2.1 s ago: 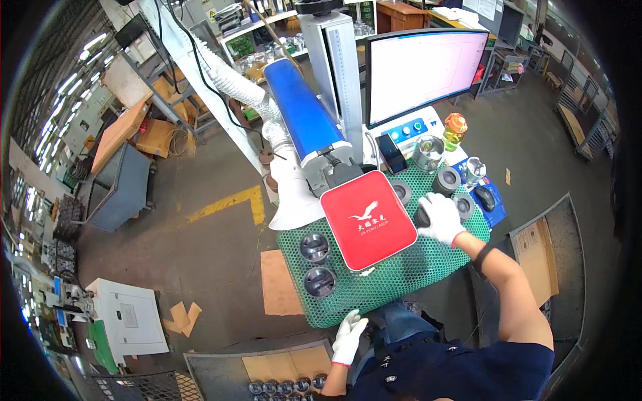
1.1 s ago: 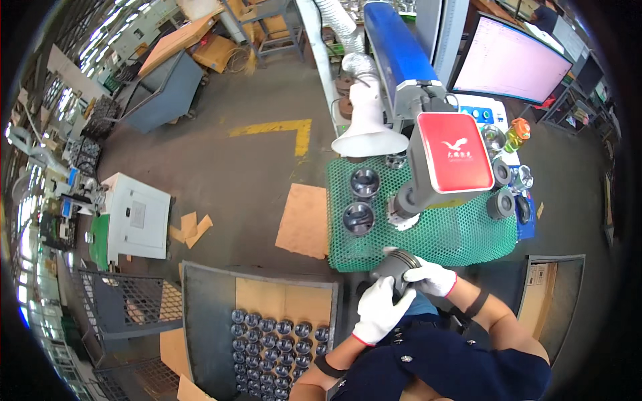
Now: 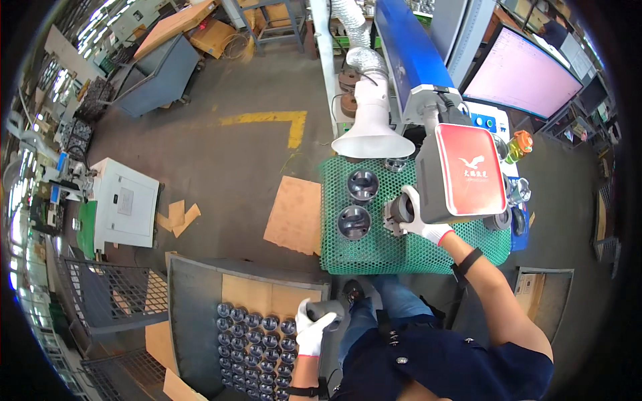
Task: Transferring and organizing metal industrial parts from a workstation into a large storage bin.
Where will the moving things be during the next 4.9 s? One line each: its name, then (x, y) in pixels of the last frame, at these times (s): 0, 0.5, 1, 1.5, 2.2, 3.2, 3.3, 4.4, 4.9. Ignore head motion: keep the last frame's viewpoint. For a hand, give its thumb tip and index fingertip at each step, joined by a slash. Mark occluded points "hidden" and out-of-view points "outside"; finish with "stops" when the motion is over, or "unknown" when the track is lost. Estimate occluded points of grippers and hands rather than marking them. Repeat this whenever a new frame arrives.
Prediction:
dark gray metal piston: (325, 313) (325, 323) (328, 301) (388, 297) (366, 255) hidden hidden (266, 311) (248, 295)
dark gray metal piston: (362, 184) (362, 184) (362, 184) (362, 184) (362, 184) (361, 185) (360, 190) (281, 366) (284, 323)
dark gray metal piston: (353, 222) (353, 222) (353, 222) (353, 222) (353, 222) (397, 261) (401, 262) (242, 305) (231, 291)
left hand: (333, 316)/(306, 300) (329, 323)/(311, 309) (345, 310)/(306, 287) (381, 292)/(375, 280) (353, 262)/(367, 260) (363, 206)/(362, 200) (366, 209)/(364, 203) (290, 367)/(285, 362) (290, 326)/(289, 322)
right hand: (404, 229)/(406, 195) (396, 215)/(401, 185) (404, 226)/(411, 198) (398, 302)/(383, 292) (363, 276)/(363, 267) (402, 288)/(385, 269) (406, 287)/(390, 268) (259, 309)/(253, 306) (239, 292)/(236, 293)

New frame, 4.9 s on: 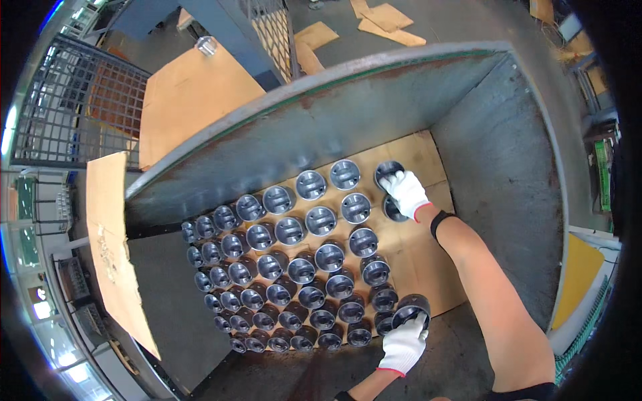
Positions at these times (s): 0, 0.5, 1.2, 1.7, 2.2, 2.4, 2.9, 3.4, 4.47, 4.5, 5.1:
dark gray metal piston: (396, 208) (385, 194) (384, 200) (384, 200) (384, 200) (384, 200) hidden hidden hidden hidden hidden
dark gray metal piston: (411, 313) (402, 256) (389, 232) (397, 237) (397, 237) (397, 237) hidden hidden hidden hidden hidden
dark gray metal piston: (389, 175) (375, 167) (375, 167) (375, 167) (375, 167) (375, 167) hidden hidden hidden hidden hidden
left hand: (424, 331)/(420, 318) (410, 271)/(410, 261) (416, 271)/(407, 268) outside outside outside outside outside outside outside outside
right hand: (390, 189)/(381, 182) (383, 212)/(380, 197) (394, 228)/(391, 214) (383, 383)/(381, 372) outside outside outside outside outside outside outside

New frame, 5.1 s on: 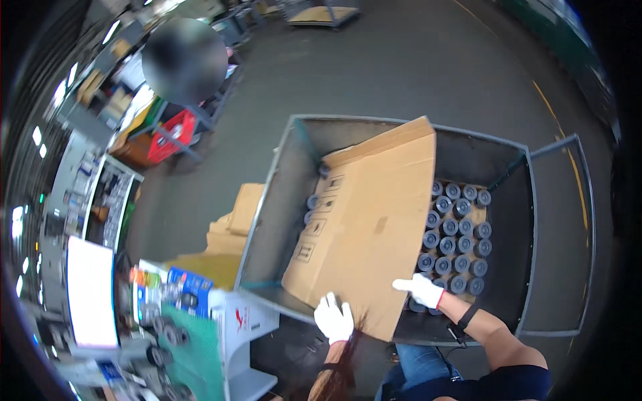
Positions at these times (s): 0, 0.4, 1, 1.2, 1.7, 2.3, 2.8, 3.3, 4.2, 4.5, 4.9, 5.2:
large printed cardboard sheet: (366, 229) (402, 301) (182, 377) outside outside outside outside outside outside outside outside outside
left hand: (346, 307)/(328, 298) (344, 369)/(348, 352) unknown
right hand: (396, 286)/(392, 283) (436, 363)/(430, 344) (409, 379)/(398, 380) (388, 355)/(379, 351) (309, 378)/(308, 365) outside outside outside outside outside outside outside

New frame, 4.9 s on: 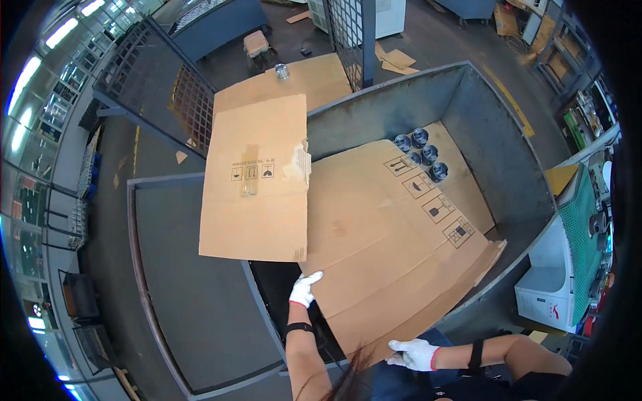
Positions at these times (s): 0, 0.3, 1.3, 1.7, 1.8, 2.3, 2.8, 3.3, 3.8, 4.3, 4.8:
large printed cardboard sheet: (386, 246) (371, 247) (363, 230) (356, 238) (356, 236) (356, 236) (360, 238) (361, 236) (353, 235) (359, 238) (364, 235)
left hand: (321, 273)/(317, 263) (304, 273)/(300, 265) (346, 333)/(342, 324) (359, 341)/(353, 333) (367, 343)/(359, 335) (341, 355)/(330, 346) (343, 347)/(337, 339) (343, 346)/(339, 339) (348, 343)/(340, 336) (348, 343)/(340, 336) (352, 345)/(345, 340)
right hand: (391, 343)/(388, 343) (358, 340)/(356, 347) (420, 267)/(426, 264) (432, 269)/(440, 265) (432, 269)/(442, 263) (388, 302)/(387, 301) (372, 296)/(368, 292) (369, 317)/(370, 311) (363, 294)/(364, 286) (370, 300)/(371, 289) (374, 311)/(374, 312)

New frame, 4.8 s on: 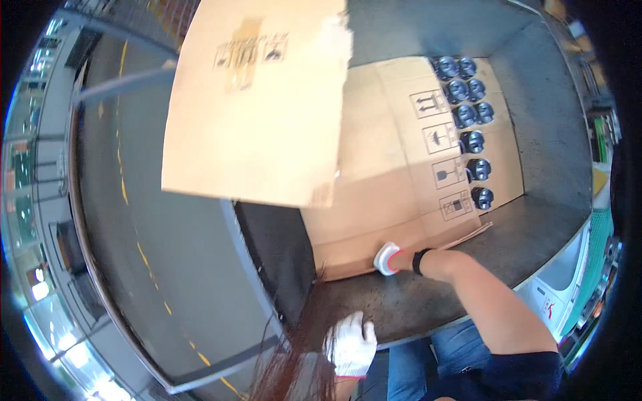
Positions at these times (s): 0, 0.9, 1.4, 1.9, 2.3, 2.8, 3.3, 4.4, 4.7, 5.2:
large printed cardboard sheet: (386, 168) (382, 154) (383, 153) (383, 154) (383, 153) (381, 152) (381, 153) (385, 159) (399, 163) (392, 167)
left hand: (369, 323)/(360, 315) (380, 271)/(378, 272) (375, 277)/(373, 266) (377, 277)/(372, 264) (379, 276)/(376, 262) (381, 274)/(378, 261) (383, 272)/(379, 260) (384, 276)/(382, 267) (394, 282)/(386, 277) (392, 286)/(383, 282)
right hand: (388, 267)/(387, 267) (445, 216)/(445, 214) (446, 216)/(446, 210) (450, 242)/(455, 226) (458, 242)/(454, 225) (456, 240)/(451, 224) (456, 235)/(453, 224) (467, 246)/(466, 232) (474, 215)/(470, 211) (463, 184)/(464, 179)

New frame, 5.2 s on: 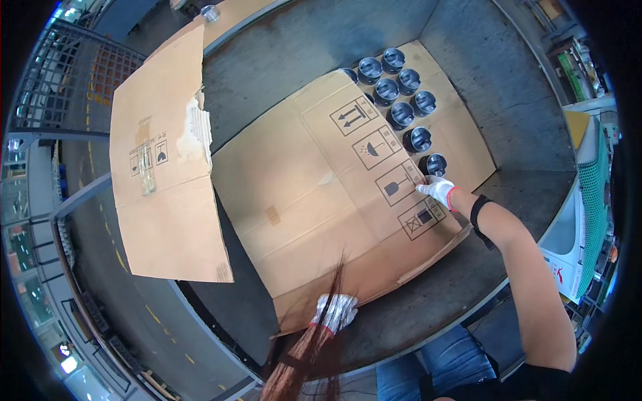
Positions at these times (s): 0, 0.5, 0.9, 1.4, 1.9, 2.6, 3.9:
large printed cardboard sheet: (326, 198) (316, 189) (317, 188) (319, 187) (316, 190) (318, 173) (318, 173)
left hand: (357, 311)/(348, 308) (366, 282)/(356, 279) (348, 282)/(334, 276) (349, 281)/(333, 275) (362, 298)/(347, 293) (407, 331)/(400, 299) (563, 245)/(550, 225)
right hand: (415, 188)/(417, 180) (408, 216)/(411, 202) (410, 247)/(409, 230) (406, 246)/(404, 227) (397, 269)/(403, 256) (485, 325)/(489, 308) (557, 273)/(548, 270)

